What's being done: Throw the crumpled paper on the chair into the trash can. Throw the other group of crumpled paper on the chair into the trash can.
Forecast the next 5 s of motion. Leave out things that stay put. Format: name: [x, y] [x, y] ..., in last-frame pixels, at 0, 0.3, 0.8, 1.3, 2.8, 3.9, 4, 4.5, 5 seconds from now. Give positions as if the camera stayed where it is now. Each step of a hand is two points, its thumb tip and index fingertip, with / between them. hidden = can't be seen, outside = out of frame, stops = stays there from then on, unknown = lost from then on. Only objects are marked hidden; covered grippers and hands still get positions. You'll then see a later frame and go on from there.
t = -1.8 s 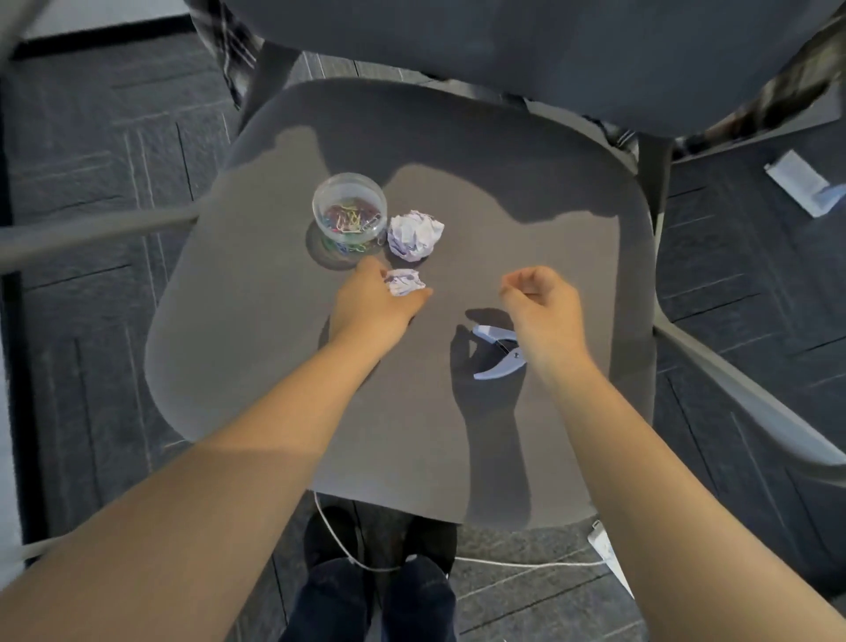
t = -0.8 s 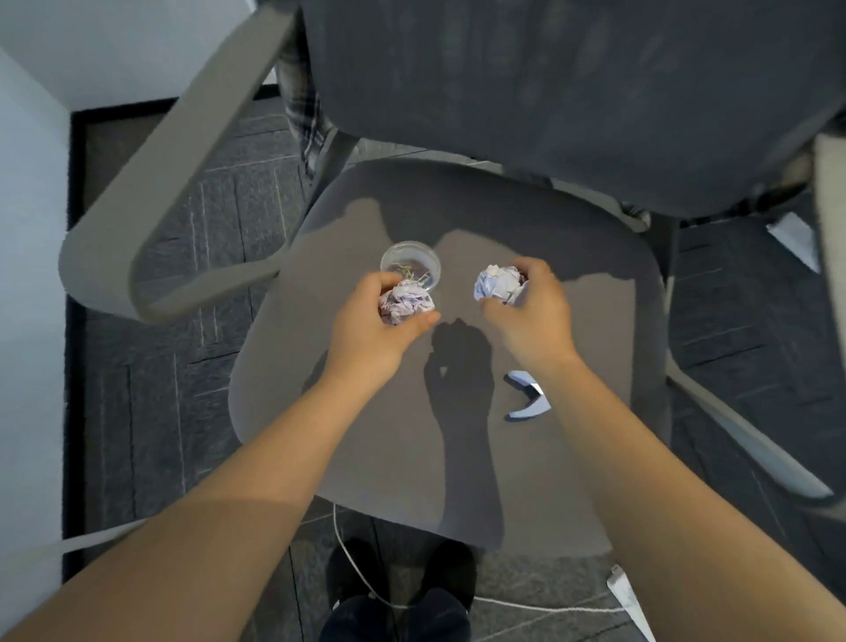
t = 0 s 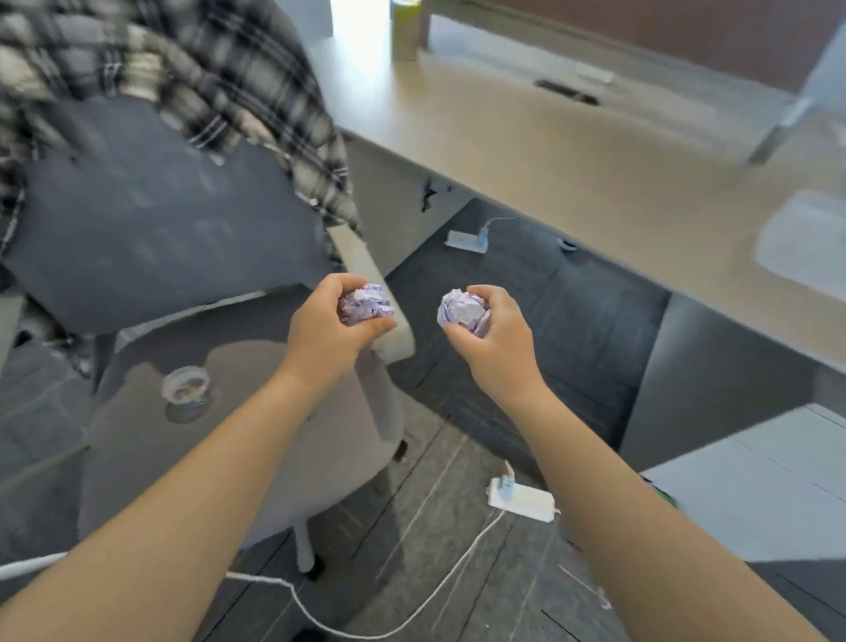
crumpled paper ball: [365, 304] [571, 343] [770, 524] [763, 554] hidden hidden hidden hidden hidden
crumpled paper ball: [464, 311] [697, 394] outside outside hidden hidden hidden hidden hidden
left hand: [393, 318]/[372, 279] [601, 366]/[579, 313] [804, 556]/[777, 498] [787, 573]/[765, 559] [798, 523]/[797, 522] unknown
right hand: [448, 316]/[463, 286] [670, 390]/[692, 364] outside outside outside unknown

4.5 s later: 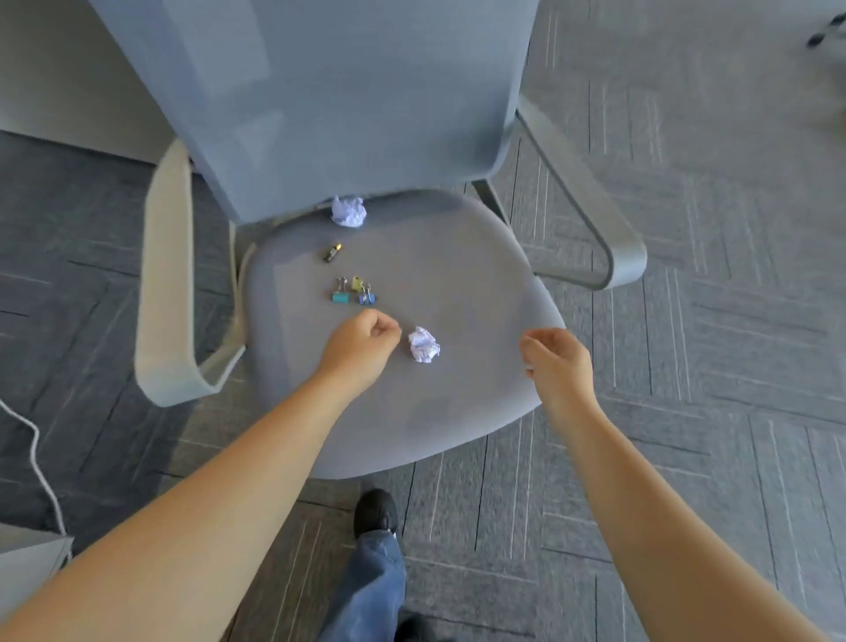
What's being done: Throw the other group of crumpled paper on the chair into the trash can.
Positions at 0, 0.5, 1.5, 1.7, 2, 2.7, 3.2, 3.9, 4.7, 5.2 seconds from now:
crumpled paper ball: [423, 345] [427, 347] [312, 250] [310, 243] [310, 247] [243, 178] outside outside outside outside
crumpled paper ball: [348, 210] [348, 210] [348, 210] [347, 207] [346, 215] [310, 149] outside outside outside hidden
left hand: [395, 322]/[398, 325] [434, 360]/[424, 326] [323, 244]/[304, 237] [322, 239]/[303, 233] [320, 241]/[301, 234] [262, 168]/[229, 150] outside unknown
right hand: [522, 339]/[517, 334] [479, 347]/[478, 342] [359, 228]/[374, 218] [337, 213]/[357, 211] [339, 219]/[357, 214] [300, 153]/[314, 135] outside outside outside outside

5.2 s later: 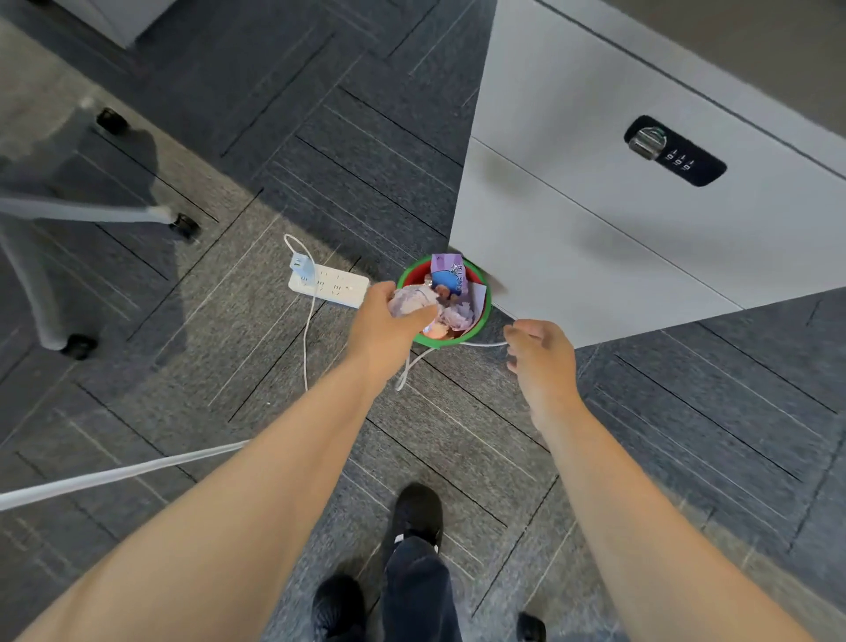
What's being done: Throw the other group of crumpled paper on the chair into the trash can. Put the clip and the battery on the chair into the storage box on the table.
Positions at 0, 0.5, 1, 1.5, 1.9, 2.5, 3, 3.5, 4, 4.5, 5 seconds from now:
left hand: [435, 303]/[397, 279] [437, 316]/[444, 310] outside unknown
right hand: [505, 326]/[506, 324] [518, 343]/[517, 336] outside unknown

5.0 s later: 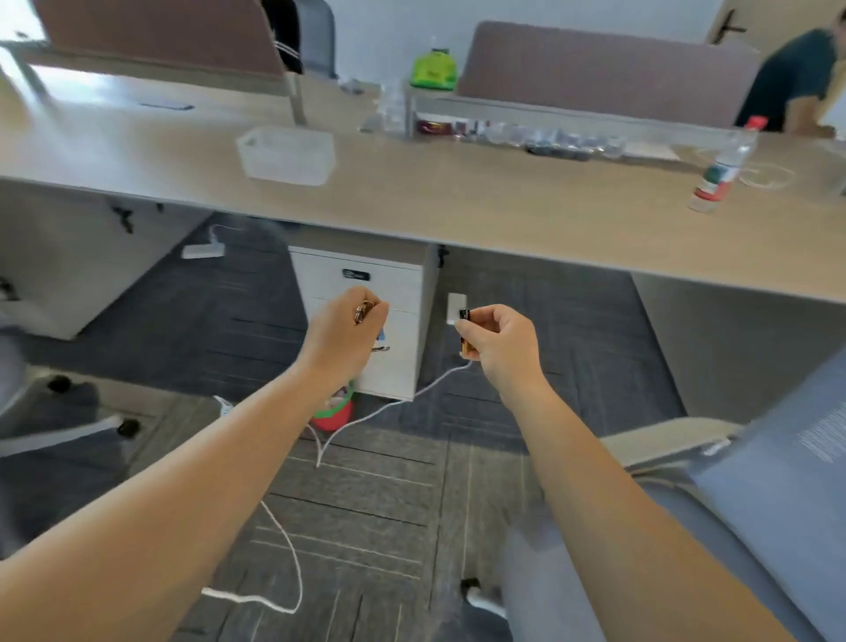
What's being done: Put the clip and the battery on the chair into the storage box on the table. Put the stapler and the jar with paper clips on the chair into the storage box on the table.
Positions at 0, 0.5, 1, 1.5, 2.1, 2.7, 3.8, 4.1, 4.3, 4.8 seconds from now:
bunch of colored binder clips: [369, 322] [122, 240] [164, 155] [223, 117] [277, 128] [271, 151] [271, 151] [271, 151] [271, 151] hidden
black and gold battery: [465, 332] [246, 242] [263, 151] [300, 117] [299, 124] [298, 140] [252, 125] [235, 120] [235, 120] hidden
left hand: [383, 298]/[388, 312] [140, 222]/[140, 230] [178, 146]/[178, 152] [234, 110]/[230, 115] [270, 127]/[278, 130] [266, 122]/[273, 123] [160, 95]/[162, 100] [50, 124]/[51, 131] outside outside
right hand: [456, 318]/[461, 323] [241, 233]/[238, 232] [257, 149]/[258, 148] [298, 119]/[295, 114] [296, 123]/[293, 117] [294, 140]/[295, 139] [198, 94]/[197, 97] [100, 120]/[97, 117] [38, 140]/[34, 142] outside

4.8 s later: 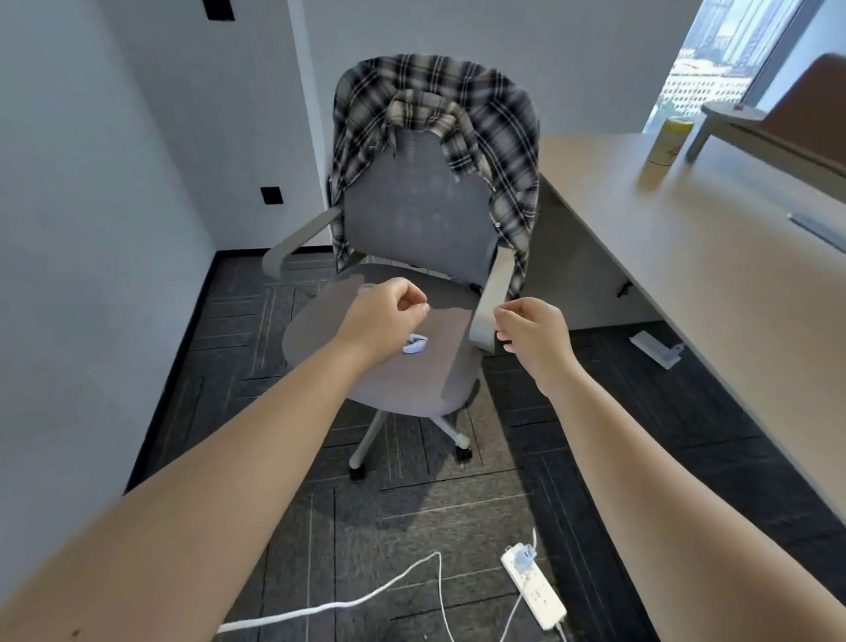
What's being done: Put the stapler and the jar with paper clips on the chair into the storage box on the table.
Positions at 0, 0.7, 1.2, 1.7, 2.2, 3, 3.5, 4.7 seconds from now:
small pale blue stapler: [415, 343] [415, 343] [415, 343] [412, 337] [341, 302] [343, 288] [370, 252] [722, 375]
clear jar of paper clips: [369, 296] [369, 296] [369, 296] [369, 296] [369, 296] [375, 287] [409, 267] outside
left hand: [423, 298]/[424, 297] [351, 289]/[352, 292] [406, 327]/[404, 318] [413, 343]/[409, 328] [347, 299]/[342, 297] [346, 285]/[344, 281] [377, 249]/[374, 248] [745, 387]/[746, 383]
right hand: [498, 312]/[490, 317] [416, 289]/[412, 290] [430, 327]/[427, 328] [431, 340]/[427, 338] [381, 305]/[388, 301] [364, 287]/[389, 279] [393, 266]/[433, 257] [812, 520]/outside

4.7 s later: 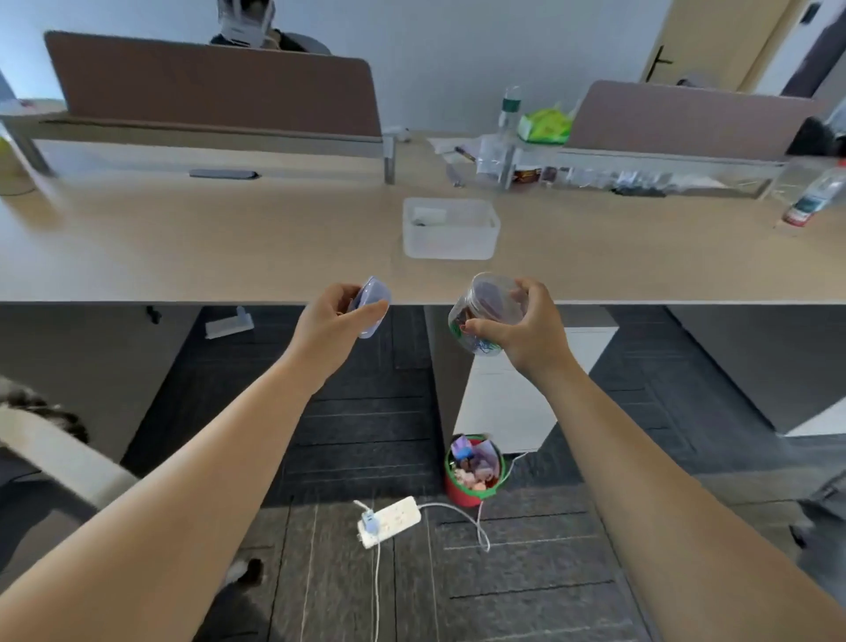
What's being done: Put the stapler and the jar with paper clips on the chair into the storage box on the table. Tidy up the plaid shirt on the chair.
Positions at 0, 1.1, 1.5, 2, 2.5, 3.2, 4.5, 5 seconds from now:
small pale blue stapler: [371, 304] [445, 185] [434, 183] [436, 195] [446, 237] [466, 210] hidden hidden
clear jar of paper clips: [486, 312] [509, 190] [464, 207] [467, 218] [471, 220] [471, 220] hidden hidden
left hand: [385, 298]/[383, 296] [450, 177]/[447, 182] [440, 175]/[435, 180] [440, 188]/[440, 192] [454, 233]/[448, 232] [455, 172]/[458, 174] unknown
right hand: [467, 320]/[507, 275] [502, 195]/[519, 179] [462, 214]/[470, 197] [471, 211]/[469, 203] [490, 200]/[492, 195] [490, 181]/[486, 184] outside unknown

